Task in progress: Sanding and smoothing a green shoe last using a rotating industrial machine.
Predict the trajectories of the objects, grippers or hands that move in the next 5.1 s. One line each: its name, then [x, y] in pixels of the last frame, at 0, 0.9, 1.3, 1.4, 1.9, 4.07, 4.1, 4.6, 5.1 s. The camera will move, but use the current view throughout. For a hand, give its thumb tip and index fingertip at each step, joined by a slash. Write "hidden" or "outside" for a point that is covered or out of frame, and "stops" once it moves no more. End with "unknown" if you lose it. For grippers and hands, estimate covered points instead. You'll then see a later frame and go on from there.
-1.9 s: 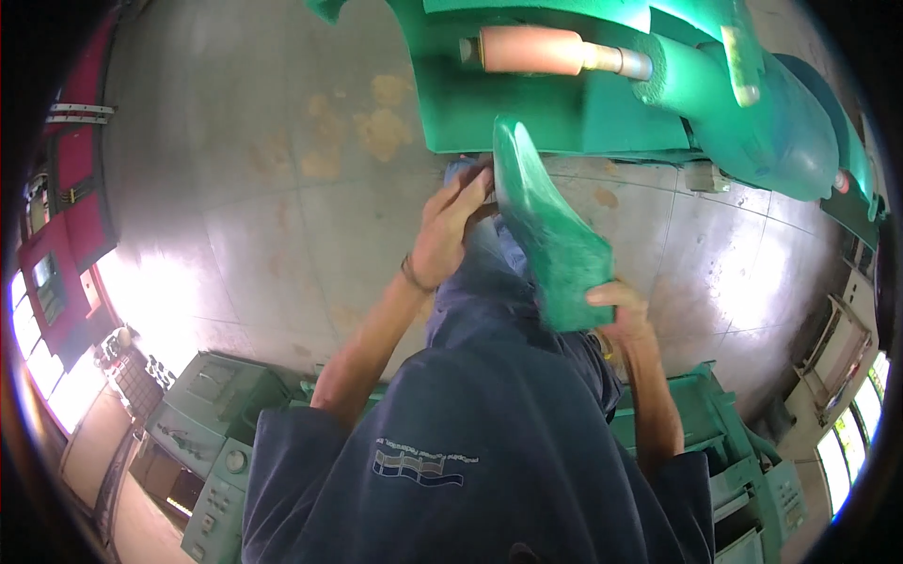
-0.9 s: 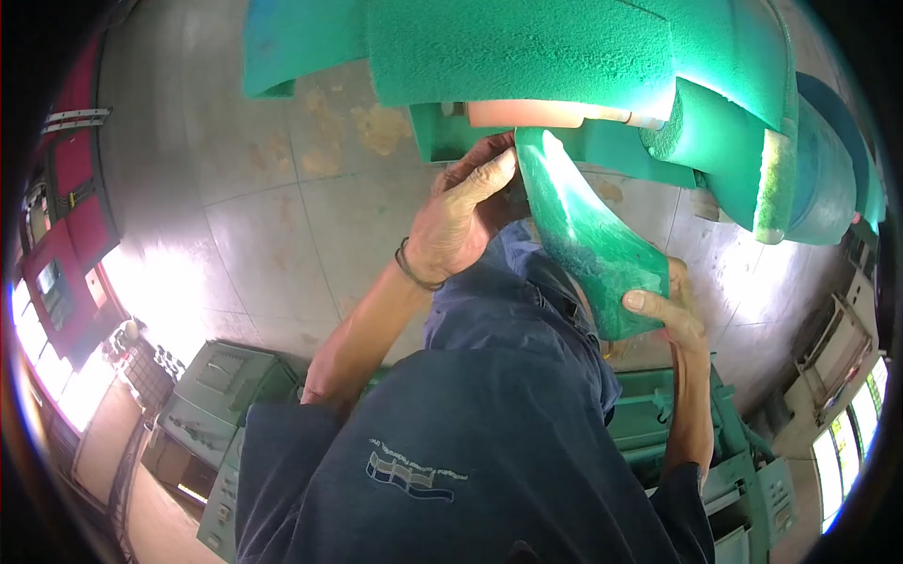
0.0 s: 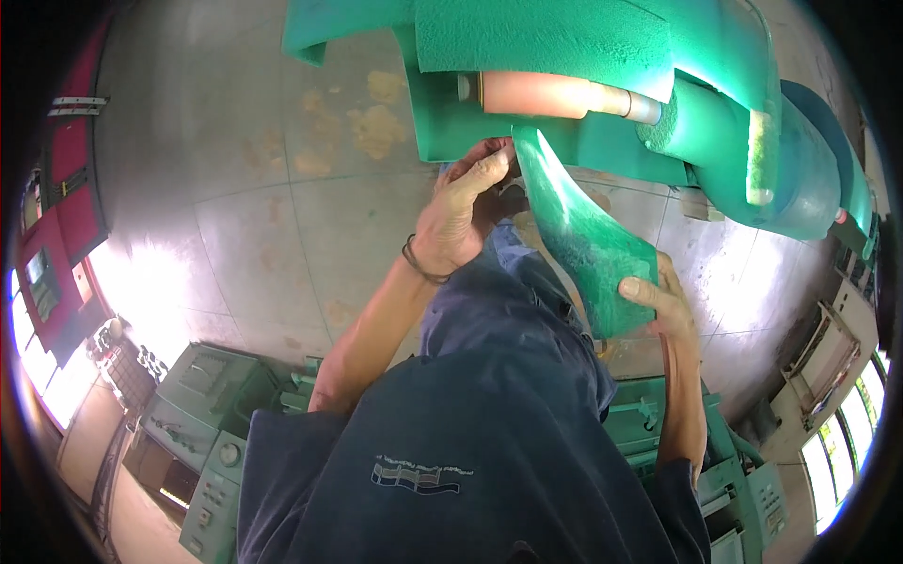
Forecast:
green plastic shoe last: [583, 243] [566, 218] [519, 228] [519, 230] [519, 233] [553, 275] [554, 279] [560, 246] [565, 285]
left hand: [503, 155]/[520, 141] [468, 159]/[512, 141] [422, 166]/[506, 162] [419, 166]/[509, 162] [420, 167]/[507, 167] [474, 141]/[507, 123] [475, 146]/[509, 124] [477, 120]/[507, 106] [486, 152]/[505, 127]
right hand: [625, 290]/[603, 249] [608, 324]/[619, 218] [489, 309]/[550, 222] [489, 307]/[547, 223] [487, 312]/[552, 226] [625, 316]/[543, 263] [623, 326]/[543, 271] [652, 254]/[549, 214] [646, 318]/[548, 275]

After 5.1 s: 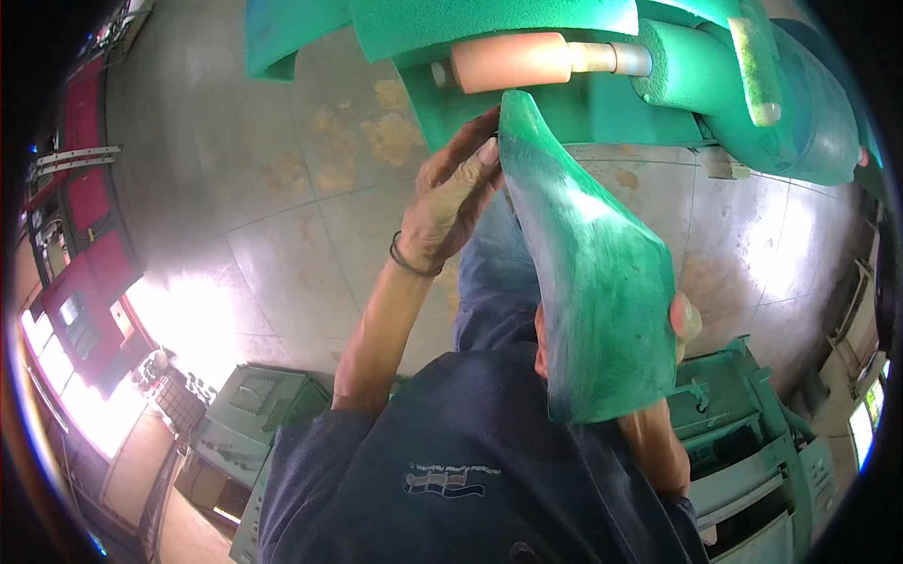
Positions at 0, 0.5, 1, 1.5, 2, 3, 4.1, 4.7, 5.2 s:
green plastic shoe last: [590, 265] [592, 255] [585, 217] [594, 281] [549, 244] [556, 197] [551, 202] [557, 210] [565, 216]
left hand: [488, 140]/[507, 112] [497, 141]/[507, 105] [493, 112]/[502, 95] [495, 191]/[514, 118] [496, 144]/[540, 117] [478, 111]/[528, 103] [462, 116]/[507, 85] [467, 113]/[511, 105] [468, 109]/[513, 107]
right hand: [679, 289]/[572, 257] [693, 275]/[556, 253] [664, 210]/[553, 210] [658, 366]/[583, 258] [542, 332]/[585, 207] [610, 179]/[552, 167] [569, 213]/[561, 169] [580, 236]/[580, 171] [594, 253]/[591, 173]

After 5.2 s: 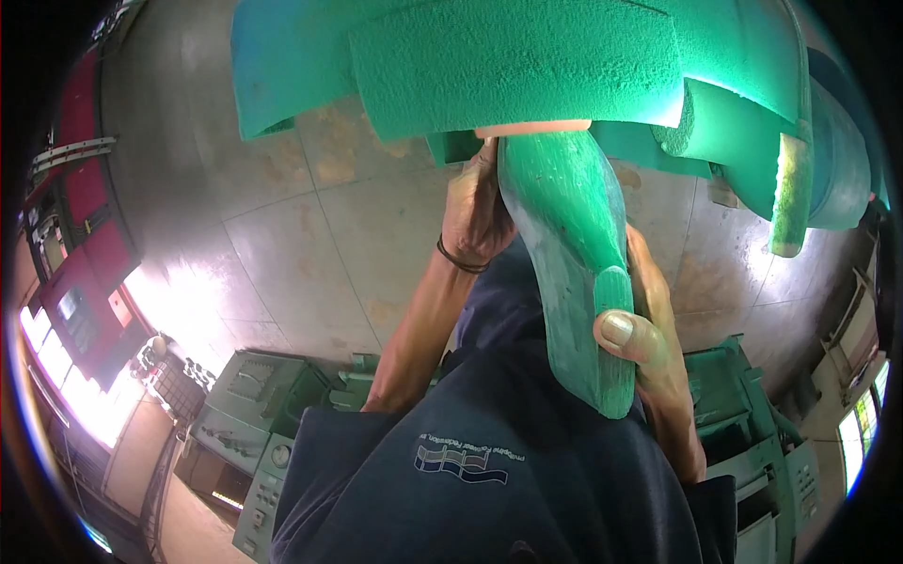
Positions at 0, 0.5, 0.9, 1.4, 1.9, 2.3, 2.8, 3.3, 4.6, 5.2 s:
green plastic shoe last: [573, 254] [576, 292] [565, 240] [561, 214] [551, 193] [548, 209] [533, 201] [496, 183] [480, 165] [480, 152]
left hand: [481, 130]/[525, 127] [489, 151]/[546, 140] [475, 127]/[518, 119] [458, 118]/[504, 104] [450, 101]/[488, 87] [482, 101]/[536, 97] [472, 92]/[519, 90] [505, 78]/[562, 75] [496, 87]/[565, 95] [496, 78]/[568, 86]
right hand: [598, 314]/[602, 210] [604, 378]/[606, 251] [582, 303]/[595, 200] [580, 239]/[575, 169] [559, 194]/[557, 157] [576, 210]/[549, 181] [568, 184]/[531, 174] [537, 181]/[490, 164] [512, 167]/[450, 157] [502, 155]/[448, 141]

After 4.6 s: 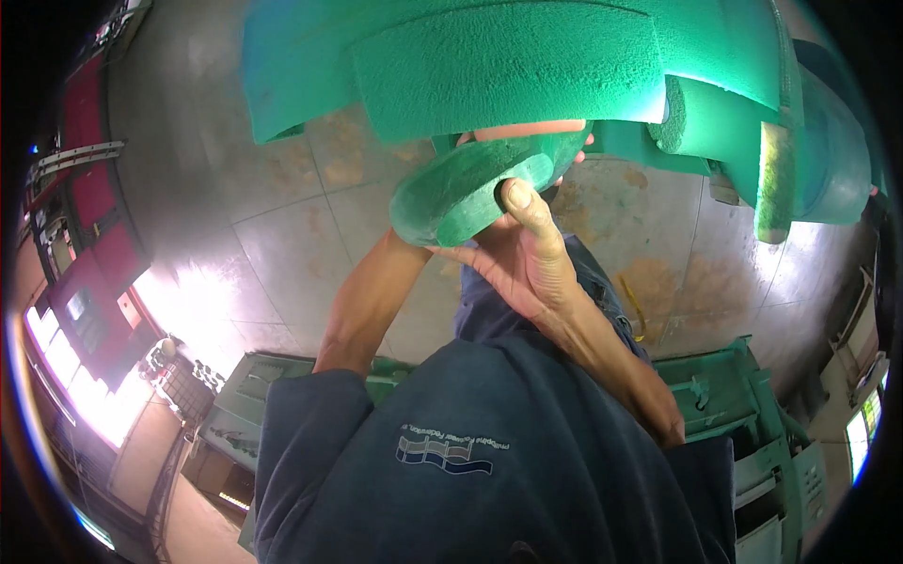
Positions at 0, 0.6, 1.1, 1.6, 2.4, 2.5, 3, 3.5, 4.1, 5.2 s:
green plastic shoe last: [488, 178] [488, 165] [488, 167] [514, 218] [498, 191] [504, 197] [505, 200] [507, 192] [542, 198] [544, 209]
left hand: [503, 100]/[571, 106] [503, 91]/[573, 97] [475, 101]/[554, 105] [500, 107]/[570, 114] [476, 91]/[546, 102] [478, 89]/[549, 102] [478, 85]/[548, 94] [461, 82]/[529, 89] [475, 90]/[546, 91] [478, 83]/[547, 84]
right hand: [518, 182]/[459, 169] [509, 170]/[457, 153] [514, 168]/[459, 155] [562, 225]/[486, 194] [550, 177]/[476, 174] [557, 188]/[480, 183] [542, 202]/[485, 193] [534, 195]/[491, 187] [597, 180]/[522, 178] [583, 218]/[529, 191]

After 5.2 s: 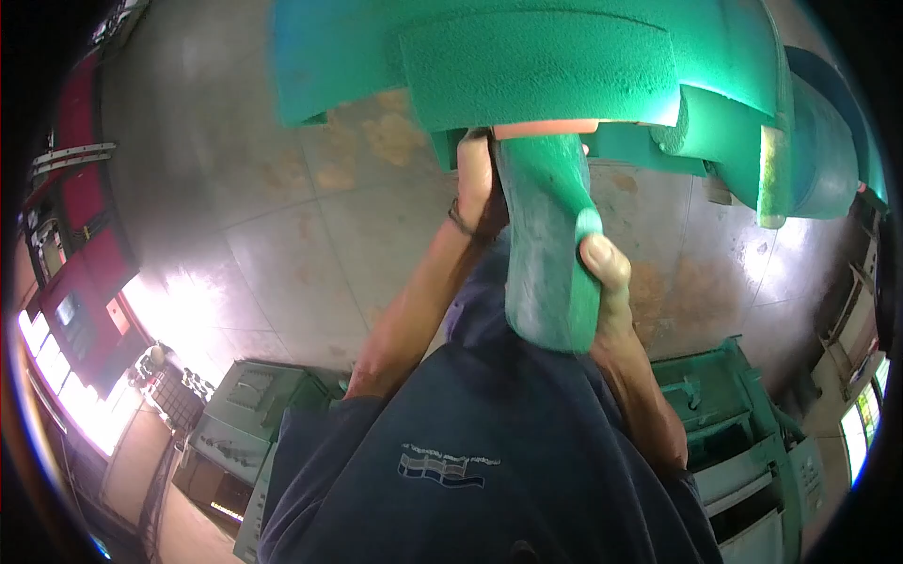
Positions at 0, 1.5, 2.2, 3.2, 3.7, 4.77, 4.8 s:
green plastic shoe last: [550, 226] [547, 182] [552, 198] [560, 215] [490, 149] [549, 150] [553, 153]
left hand: [487, 101]/[552, 104] [462, 98]/[496, 83] [460, 97]/[495, 82] [495, 188]/[516, 170] [416, 176]/[415, 149] [473, 163]/[485, 139] [478, 162]/[491, 137]
right hand: [592, 236]/[535, 207] [561, 161]/[547, 146] [583, 213]/[559, 174] [616, 254]/[591, 209] [576, 156]/[566, 110] [627, 183]/[641, 154] [635, 187]/[645, 158]

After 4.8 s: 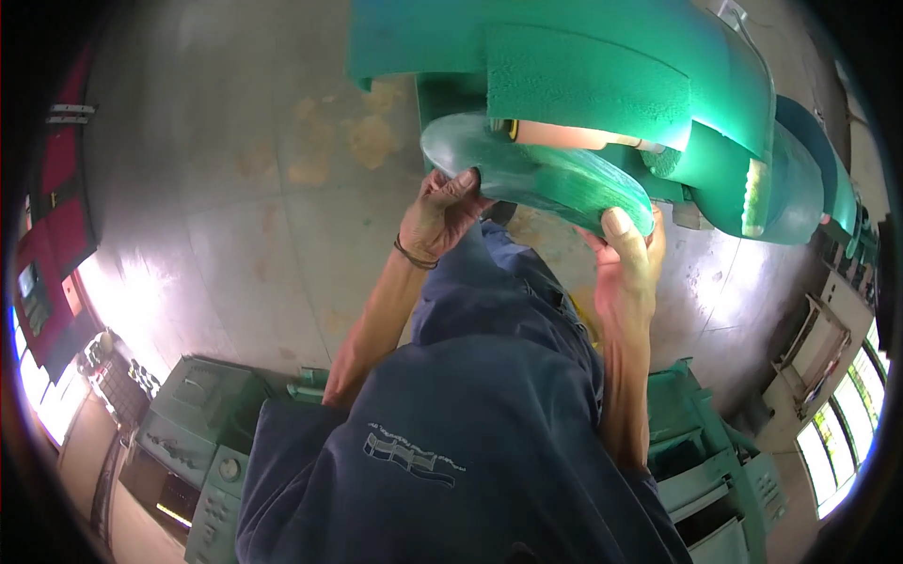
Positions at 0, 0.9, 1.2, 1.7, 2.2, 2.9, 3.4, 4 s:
green plastic shoe last: [538, 175] [551, 190] [557, 221] [544, 203] [559, 195] [557, 195] [550, 190] [534, 218]
left hand: [462, 175]/[477, 152] [476, 162]/[492, 138] [498, 172]/[515, 143] [470, 152]/[489, 129] [511, 185]/[517, 140] [510, 181]/[513, 135] [501, 164]/[506, 124] [486, 185]/[502, 153]
right hand: [614, 215]/[623, 189] [616, 265]/[616, 229] [600, 330]/[609, 280] [586, 246]/[573, 209] [618, 236]/[590, 198] [604, 238]/[590, 185] [593, 224]/[576, 187] [560, 277]/[565, 195]

